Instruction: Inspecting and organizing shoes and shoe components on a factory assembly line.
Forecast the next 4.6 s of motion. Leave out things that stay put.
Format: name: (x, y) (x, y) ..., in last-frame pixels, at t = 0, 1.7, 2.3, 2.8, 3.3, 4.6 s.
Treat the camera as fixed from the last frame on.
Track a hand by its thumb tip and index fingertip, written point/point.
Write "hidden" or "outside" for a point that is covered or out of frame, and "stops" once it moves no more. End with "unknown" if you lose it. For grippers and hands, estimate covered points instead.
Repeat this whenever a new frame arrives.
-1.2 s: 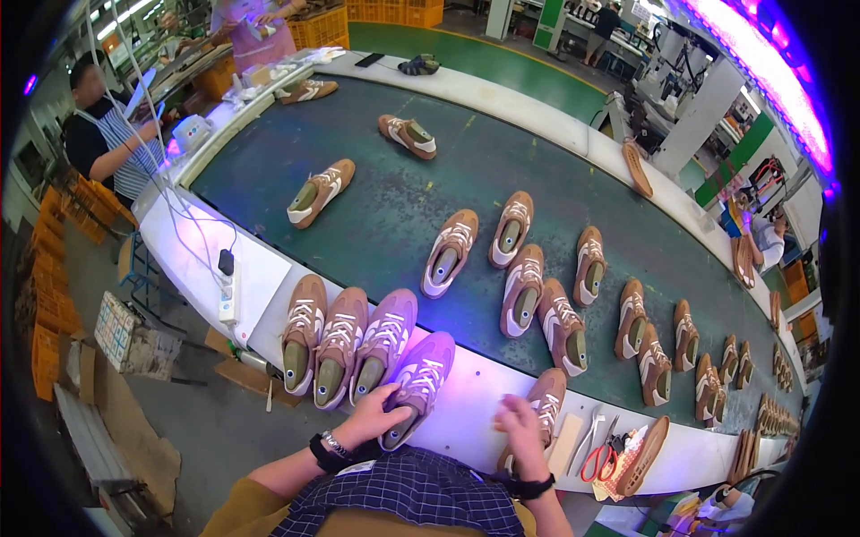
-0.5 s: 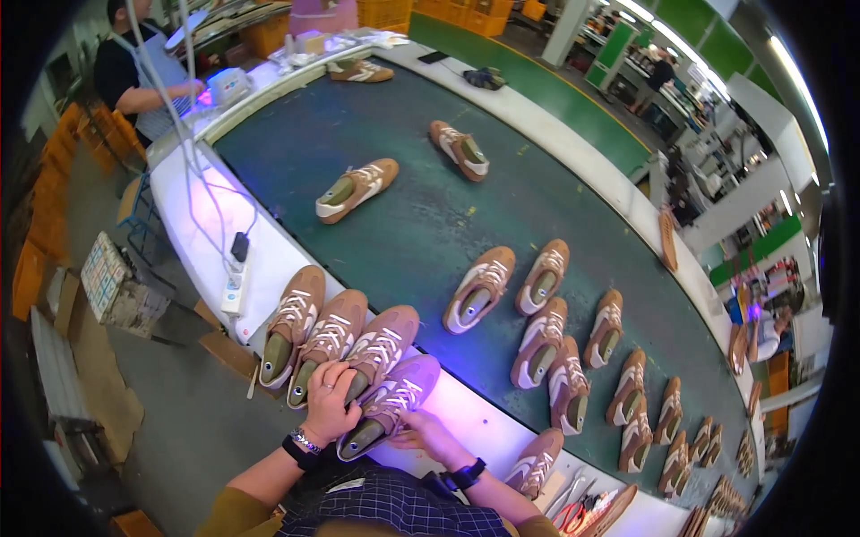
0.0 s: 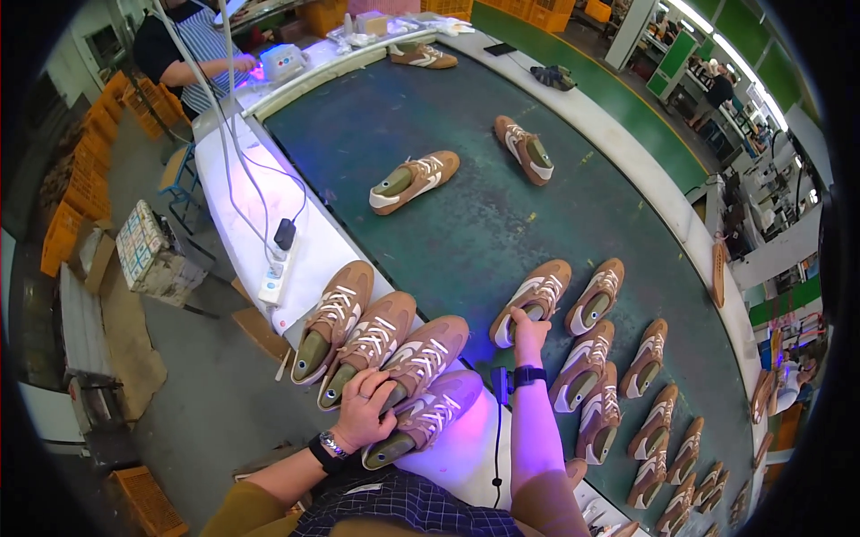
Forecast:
brown sneaker with white laces: (571, 477) (547, 506) (527, 516) (540, 524) (549, 524) (593, 514)
brown sneaker with white laces: (531, 302) (485, 482) (467, 487) (473, 485) (513, 482) (528, 465)
left hand: (389, 410)/(392, 384) (450, 464)/(469, 458) (431, 459)/(464, 488) (444, 467)/(463, 494) (479, 471)/(492, 469) (520, 462)/(523, 443)
right hand: (517, 309)/(537, 316) (512, 517)/(555, 506) outside/(535, 503) outside/(544, 507) (563, 529)/(556, 500) (595, 515)/(595, 496)

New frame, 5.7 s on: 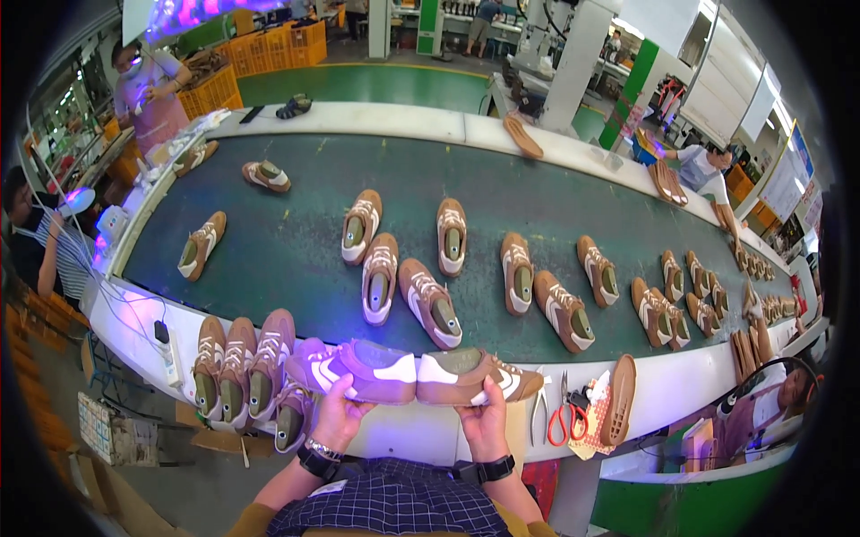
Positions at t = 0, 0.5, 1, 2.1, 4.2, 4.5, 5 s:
brown sneaker with white laces: (474, 377) (471, 372) (414, 371) (269, 185) stops
brown sneaker with white laces: (355, 371) (347, 371) (307, 325) (218, 253) stops
brown sneaker with white laces: (360, 226) (360, 226) (360, 226) (360, 226) (452, 383) (447, 376) (447, 355)
brown sneaker with white laces: (380, 278) (380, 278) (380, 278) (380, 278) (352, 266) (354, 272) (344, 317)
left hand: (348, 376)/(356, 367) (346, 377)/(345, 365) (283, 319)/(308, 312) (278, 380)/(265, 360) (375, 284)/(351, 270) (360, 294)/(339, 274) (318, 361)/(329, 322)
right hand: (489, 378)/(480, 368) (490, 372)/(478, 357) (441, 378)/(419, 375) (275, 246)/(268, 252) (478, 399)/(460, 373) (466, 392)/(456, 381) (478, 392)/(452, 352)

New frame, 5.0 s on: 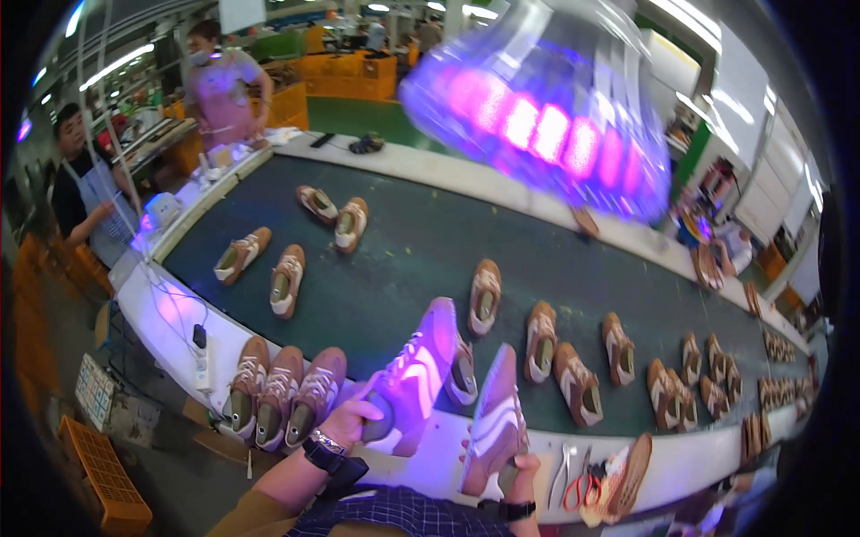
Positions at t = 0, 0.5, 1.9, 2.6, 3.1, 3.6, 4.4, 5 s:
brown sneaker with white laces: (494, 423) (497, 451) (440, 384) (463, 415) (491, 443) (518, 440) (509, 439) (504, 438)
brown sneaker with white laces: (411, 377) (418, 432) (375, 401) (376, 412) (388, 428) (394, 416) stops
left hand: (379, 414)/(392, 378) (382, 473)/(400, 425) (357, 437)/(369, 406) (351, 434)/(369, 421) (365, 456)/(392, 425) (381, 421)/(397, 403) (388, 415)/(394, 402) (385, 415)/(392, 406)
right hand: (520, 459)/(499, 420) (522, 491)/(498, 447) (465, 414)/(443, 407) (476, 442)/(463, 411) (515, 461)/(477, 439) (533, 451)/(523, 429) (520, 445)/(515, 430) (514, 444)/(507, 432)

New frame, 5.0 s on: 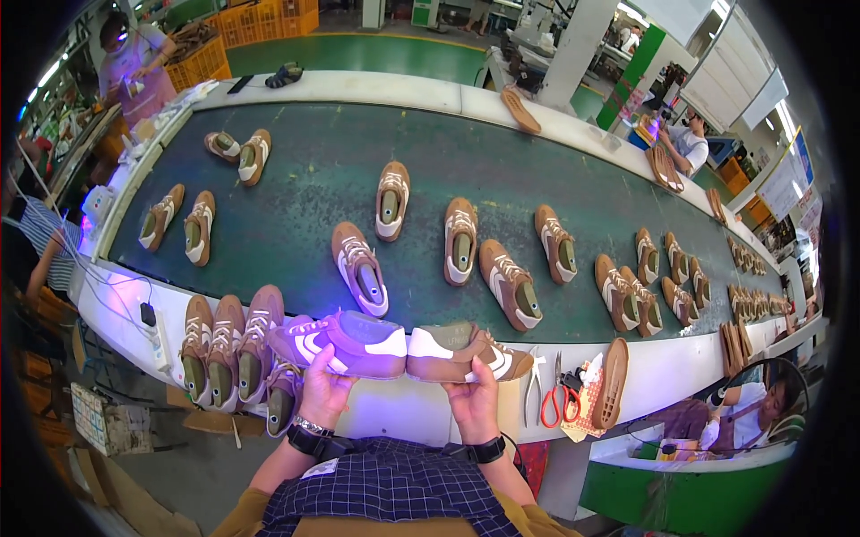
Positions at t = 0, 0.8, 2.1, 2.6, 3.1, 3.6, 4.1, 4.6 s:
brown sneaker with white laces: (466, 353) (440, 368) (294, 163) stops
brown sneaker with white laces: (340, 345) (316, 331) (234, 224) stops
brown sneaker with white laces: (359, 268) (359, 268) (360, 268) (320, 320) (300, 350) (306, 351) (361, 357) (389, 379)
brown sneaker with white laces: (391, 201) (391, 201) (391, 201) (391, 201) (375, 200) (390, 227) (463, 345) (453, 390)
left hand: (329, 346)/(338, 335) (290, 317)/(317, 307) (282, 354)/(289, 347) (292, 340)/(308, 328) (267, 352)/(294, 337) (270, 361)/(297, 344) (326, 375)/(358, 352) (362, 390)/(391, 373)
right hand: (477, 359)/(468, 346) (471, 369)/(440, 360) (358, 291)/(379, 271) (348, 347)/(340, 327) (375, 214)/(406, 202) (413, 239)/(409, 235) (488, 406)/(477, 341) (454, 439)/(473, 384)

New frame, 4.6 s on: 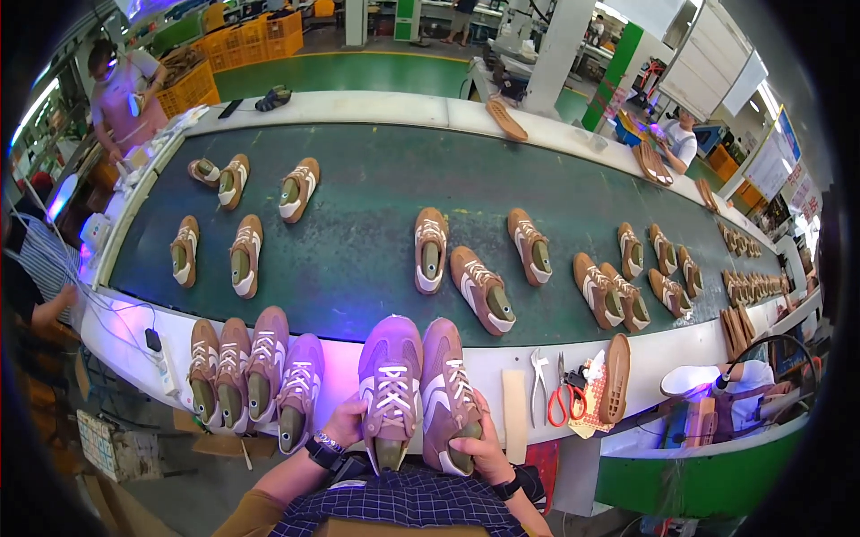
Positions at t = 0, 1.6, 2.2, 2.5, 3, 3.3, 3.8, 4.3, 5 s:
brown sneaker with white laces: (298, 391) (298, 391) (302, 384) (305, 385) (310, 389) (308, 389) (315, 398) stops
brown sneaker with white laces: (390, 391) (373, 396) (375, 392) (375, 393) (358, 399) stops
left hand: (364, 402)/(391, 384) (344, 358)/(365, 360) (303, 416)/(289, 401) (313, 425)/(283, 400) (320, 435)/(292, 408) (315, 432)/(289, 407) (283, 394)/(251, 365) (280, 388)/(261, 371) (283, 421)/(258, 421)
right hand: (455, 443)/(469, 389) (368, 450)/(395, 381) (364, 425)/(391, 379) (361, 425)/(394, 383) (344, 437)/(373, 389) (341, 439)/(375, 391) (343, 438)/(368, 388) (342, 437)/(371, 387) (348, 434)/(378, 387)

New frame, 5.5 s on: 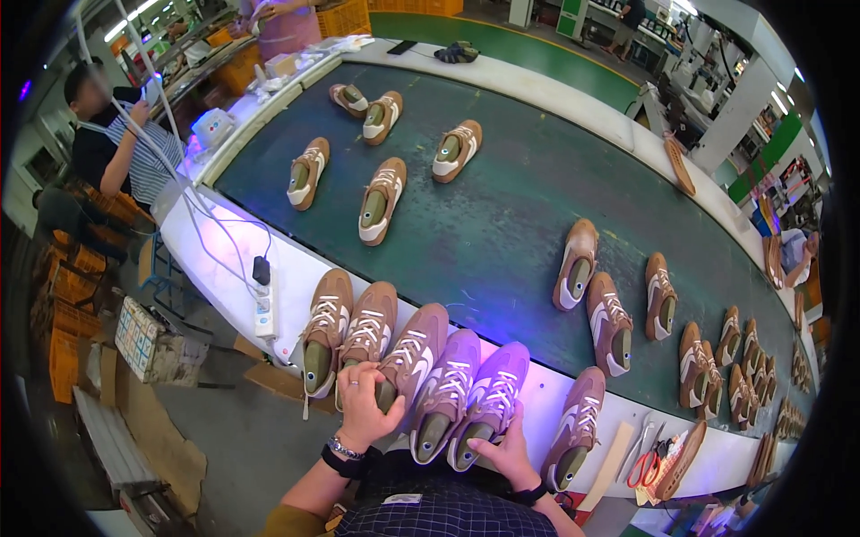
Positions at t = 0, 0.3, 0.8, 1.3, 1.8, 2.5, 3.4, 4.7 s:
brown sneaker with white laces: (327, 332) (327, 332) (327, 332) (327, 332) (327, 332) (327, 332) (322, 317) (365, 319)
brown sneaker with white laces: (367, 336) (367, 336) (368, 343) (374, 343) (340, 345) (380, 339) (369, 347) hidden
left hand: (399, 398)/(381, 378) (367, 374)/(342, 342) (371, 385)/(341, 351) (364, 380)/(352, 349) (332, 410)/(326, 354) (375, 408)/(341, 366) (314, 355)/(310, 340) (352, 407)/(318, 347)

